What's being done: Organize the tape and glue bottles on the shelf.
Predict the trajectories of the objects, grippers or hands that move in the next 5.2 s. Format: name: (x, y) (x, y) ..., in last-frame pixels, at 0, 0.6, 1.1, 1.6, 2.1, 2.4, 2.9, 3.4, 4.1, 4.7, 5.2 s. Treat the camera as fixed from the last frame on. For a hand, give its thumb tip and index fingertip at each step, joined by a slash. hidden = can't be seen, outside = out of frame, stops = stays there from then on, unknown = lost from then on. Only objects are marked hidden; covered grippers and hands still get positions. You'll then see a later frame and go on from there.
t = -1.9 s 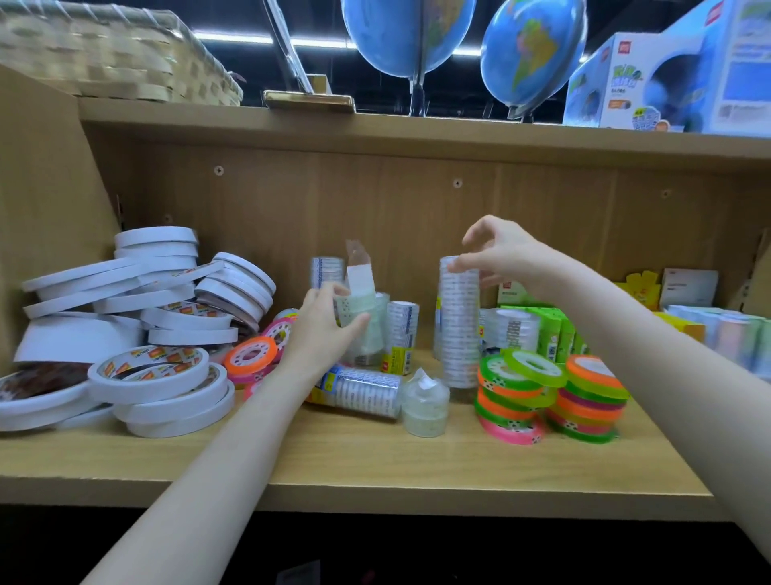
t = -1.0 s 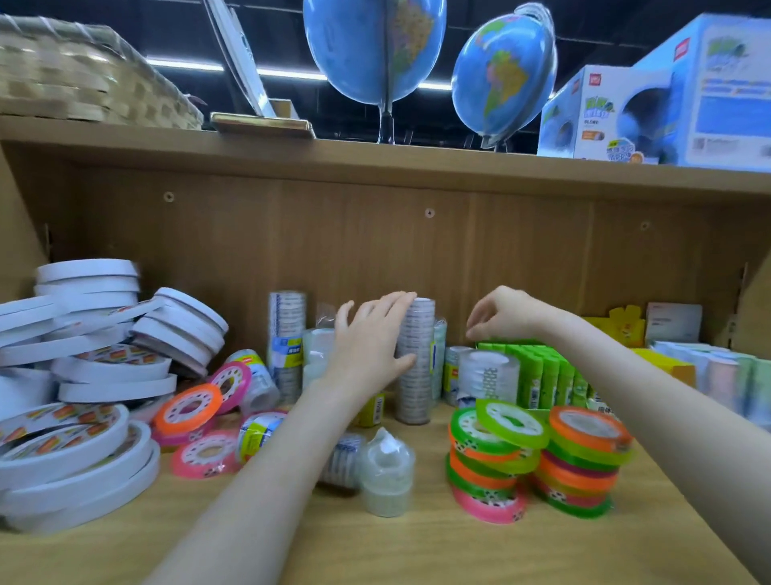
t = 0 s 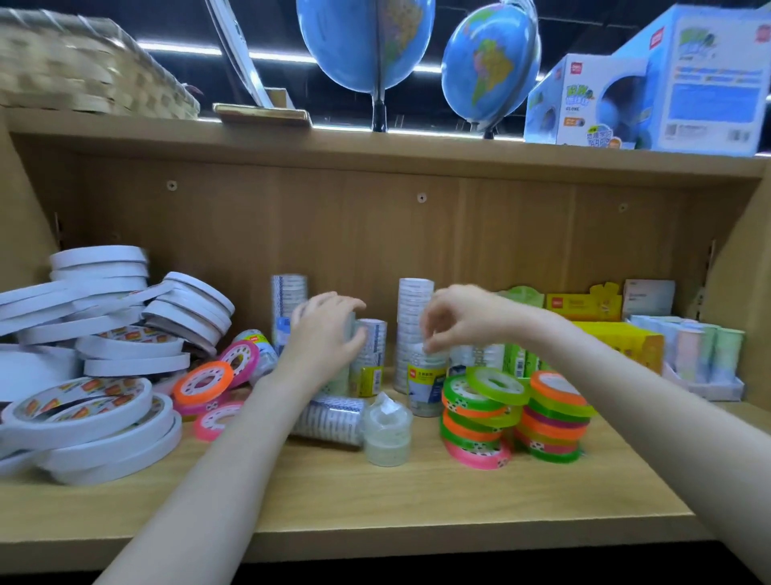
clear tape pack with white header: (341, 368) (341, 368) (341, 368) (341, 368) (341, 368) (341, 368) (341, 368) (341, 368) (341, 368) (341, 368) (321, 360)
tall white tube of tape rolls: (413, 332) (423, 311) (448, 319) stops
tall tape tube with yellow-blue label: (288, 320) (288, 320) (288, 320) (292, 322) (298, 237) (287, 257) (402, 231) (421, 319) (416, 323) (410, 327) (410, 327)
labelled tape pack with crinkled wrapper top: (415, 329) (415, 329) (415, 329) (410, 327) (409, 330) (376, 329) stops
left hand: (368, 321)/(364, 304) (367, 327)/(369, 317) (367, 321)/(368, 310) (303, 304)/(286, 269) (312, 226)/(294, 179) (303, 242)/(284, 199) (399, 219)/(376, 180) (414, 306)/(405, 271) (337, 298)/(347, 300) (343, 307)/(348, 300) (342, 347)/(345, 340)
right hand: (421, 349)/(427, 344) (413, 287)/(409, 257) (438, 300)/(440, 269) (410, 296)/(404, 272) (420, 310)/(414, 297) (387, 305)/(385, 296) (443, 263)/(439, 220) (451, 296)/(439, 261) (409, 311)/(420, 280) (465, 351)/(447, 330) (437, 323)/(434, 307)

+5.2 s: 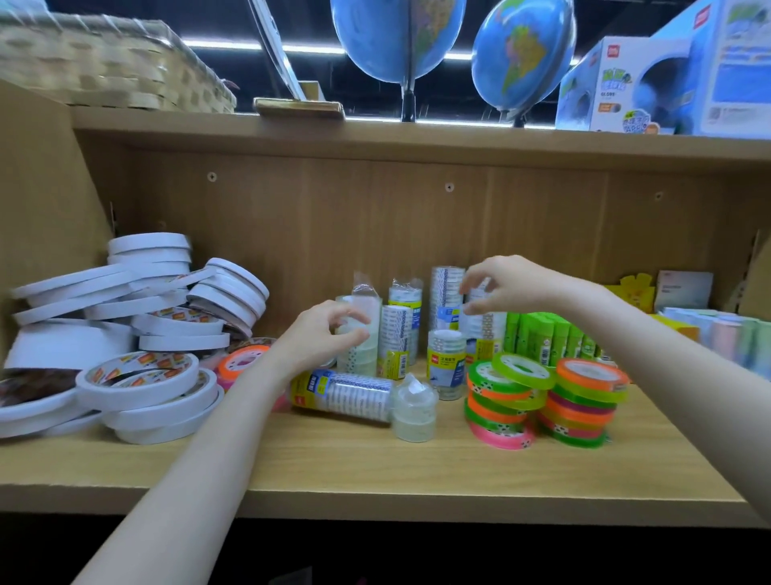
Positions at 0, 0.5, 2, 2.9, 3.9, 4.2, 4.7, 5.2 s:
clear tape pack with white header: (358, 335) (337, 326) (320, 313) (333, 324) (336, 326) (333, 325) (345, 319) (349, 324)
short tape pack with yellow-blue label: (446, 363) (429, 364) (377, 349) stops
labelled tape pack with crinkled wrapper top: (406, 314) (406, 314) (406, 314) (406, 314) (394, 316) (397, 317) (399, 314) (383, 309)
wide stack of clear tape: hidden (368, 328) (441, 260) (486, 297) (421, 345) stops
left hand: (370, 330)/(374, 324) (347, 315)/(338, 288) (334, 295)/(309, 269) (348, 307)/(323, 279) (340, 321)/(320, 291) (344, 344)/(325, 316) (354, 336)/(334, 311) (356, 332)/(340, 310)
right hand: (462, 309)/(460, 294) (425, 360)/(425, 330) (439, 243)/(443, 223) (493, 279)/(490, 263) (378, 323)/(373, 305) (376, 311)/(377, 303) (389, 301)/(384, 293) (382, 324)/(376, 323)

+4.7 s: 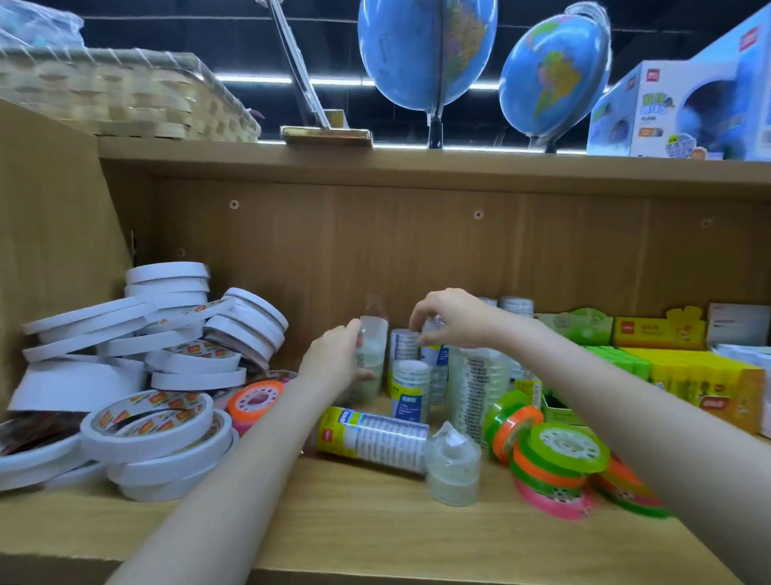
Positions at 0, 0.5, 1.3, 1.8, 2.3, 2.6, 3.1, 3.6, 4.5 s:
long tape tube with yellow-blue end label: (373, 438) (373, 438) (373, 438) (373, 438) (373, 438) (373, 438) (373, 438) (359, 413) (335, 401)
small wrapped pack of clear tape: (453, 467) (453, 467) (453, 467) (453, 467) (453, 467) (453, 467) (453, 467) (453, 467) (391, 374)
short tape pack with blue-yellow label: hidden hidden (314, 386) (327, 372) stops
left hand: (376, 372)/(356, 344) (379, 367)/(362, 343) (298, 393)/(304, 374) (305, 385)/(316, 369) (304, 387)/(340, 375) (310, 388)/(339, 372) (339, 362)/(351, 362) (363, 434)/(360, 405) (338, 375)/(323, 374)
right hand: (416, 336)/(409, 326) (410, 362)/(402, 360) (327, 382)/(312, 364) (364, 317)/(343, 320) (437, 323)/(416, 330) (426, 348)/(419, 346) (424, 381)/(422, 362) (425, 362)/(424, 349) (388, 388)/(387, 348)

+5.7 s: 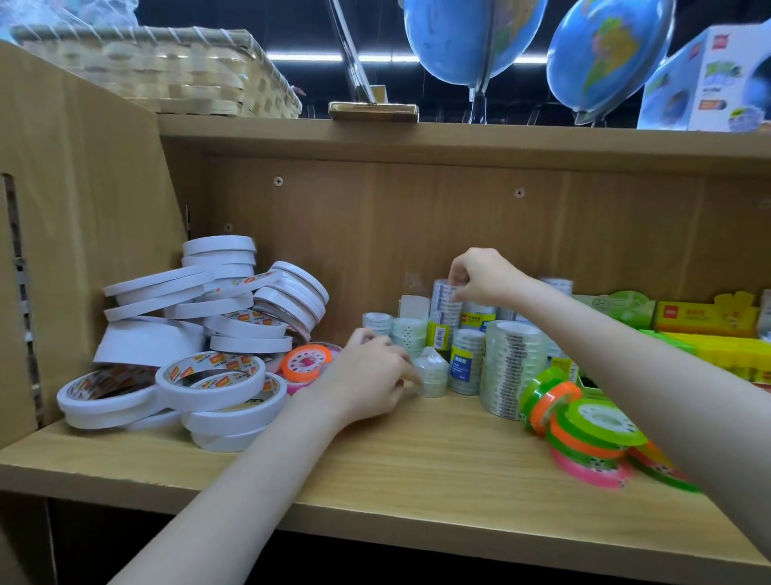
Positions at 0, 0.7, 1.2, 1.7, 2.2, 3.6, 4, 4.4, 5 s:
clear tape pack with white header: (411, 327) (411, 327) (411, 327) (411, 327) (411, 327) (423, 334) (398, 327) (386, 329) (369, 324)
slim tape pack with yellow barcode label: (443, 316) (447, 309) (448, 302) (457, 363) (480, 359) (487, 364) (433, 348) (416, 341) (399, 332)
long tape tube with yellow-blue end label: hidden (341, 371) (374, 366) (374, 366) (374, 366) (374, 366) (365, 370) (356, 373) (343, 378)
small wrapped pack of clear tape: (429, 373) (439, 359) (446, 358) stops
short tape pack with blue-yellow label: (377, 328) (377, 328) (383, 326) (380, 298) (446, 280) (450, 316) stops
left hand: (408, 372)/(429, 371) (421, 374)/(438, 345) (367, 329)/(377, 306) (376, 290)/(371, 282) (435, 273)/(434, 264) (428, 328)/(416, 297) (384, 342)/(384, 312) (385, 349)/(389, 304) (379, 347)/(378, 312)
right hand: (452, 295)/(450, 286) (456, 286)/(455, 277) (454, 282)/(456, 273) (453, 338)/(448, 328) (468, 333)/(473, 328) (467, 346)/(467, 334) (425, 334)/(426, 317) (412, 322)/(422, 300) (451, 308)/(445, 296)

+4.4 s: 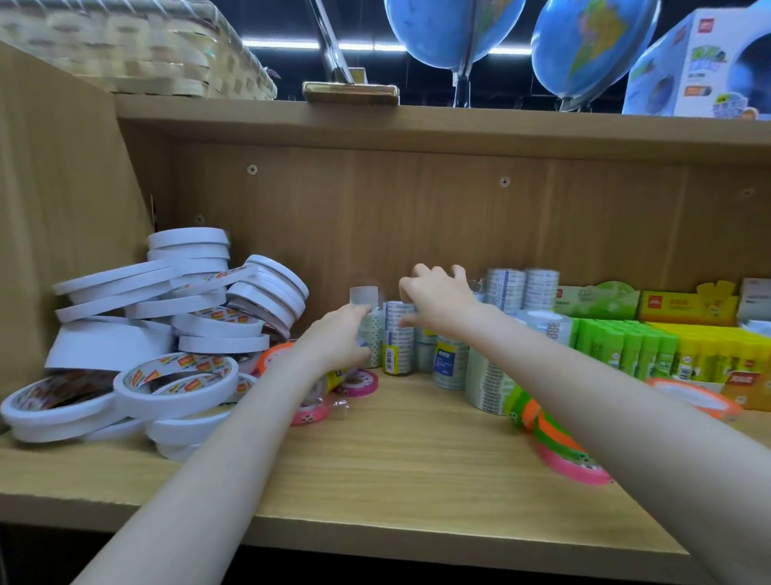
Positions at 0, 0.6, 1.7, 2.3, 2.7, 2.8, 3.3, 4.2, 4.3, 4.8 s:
clear tape pack with white header: (367, 326) (346, 320) stops
short tape pack with yellow-blue label: (449, 361) (449, 361) (438, 345) (399, 338) (400, 336) (399, 337) (405, 337) stops
slim tape pack with yellow barcode label: (399, 338) (375, 318) stops
long tape tube with yellow-blue end label: (338, 372) (324, 377) (372, 383) (362, 371) (367, 368) (368, 367) (366, 366) (389, 356) (389, 356) (373, 356)
magenta tape roll: (357, 382) (357, 382) (399, 395) (408, 383) stops
left hand: (368, 345)/(373, 298) (362, 343)/(361, 306) (375, 389)/(386, 356) (344, 343)/(348, 342) (350, 337)/(342, 348) (335, 343)/(337, 355) (366, 378)/(353, 358) (421, 358)/(423, 341) (425, 361)/(426, 341) (429, 361)/(425, 342)
right hand: (397, 317)/(407, 294) (437, 301)/(430, 289) (442, 344)/(437, 319) (405, 335)/(402, 311) (401, 339)/(402, 315) (397, 337)/(402, 315) (400, 328)/(405, 308) (473, 313)/(481, 301) (471, 310)/(482, 300) (491, 278)/(486, 272)

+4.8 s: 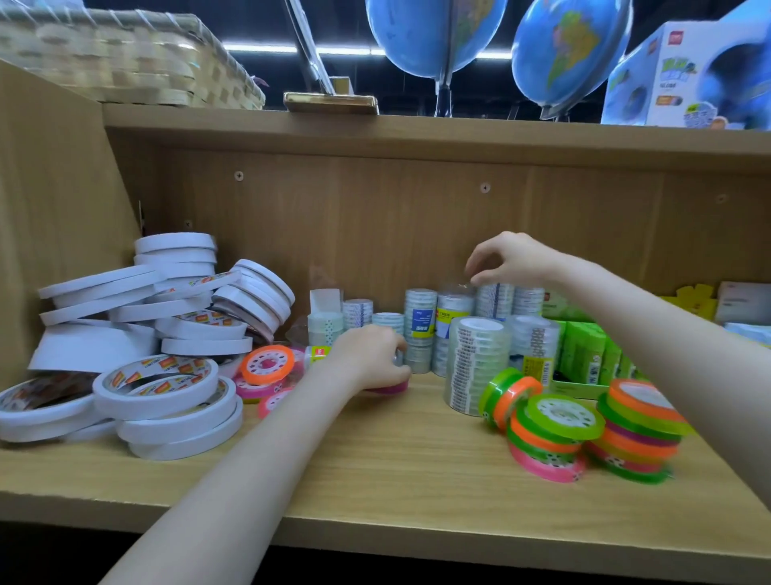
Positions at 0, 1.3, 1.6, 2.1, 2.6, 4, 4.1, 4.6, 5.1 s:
long tape tube with yellow-blue end label: (349, 358) (357, 361) (353, 366) (360, 333) (392, 333) (392, 319) (398, 325) (428, 342) (450, 323)
neon orange tape roll: (266, 364) (266, 364) (266, 364) (266, 364) (266, 364) hidden hidden (260, 362) (319, 391)
left hand: (407, 362)/(406, 344) (420, 359)/(431, 325) (345, 374)/(340, 337) (307, 371)/(315, 342) (323, 352)/(345, 328) (364, 315)/(365, 306) (373, 303)/(371, 287) (320, 384)/(323, 365) (355, 409)/(346, 396)
right hand: (469, 282)/(464, 276) (486, 277)/(485, 262) (414, 312)/(403, 301) (373, 319)/(374, 286) (384, 297)/(392, 276) (402, 336)/(413, 303) (385, 347)/(384, 278) (417, 326)/(440, 304) (380, 354)/(374, 343)

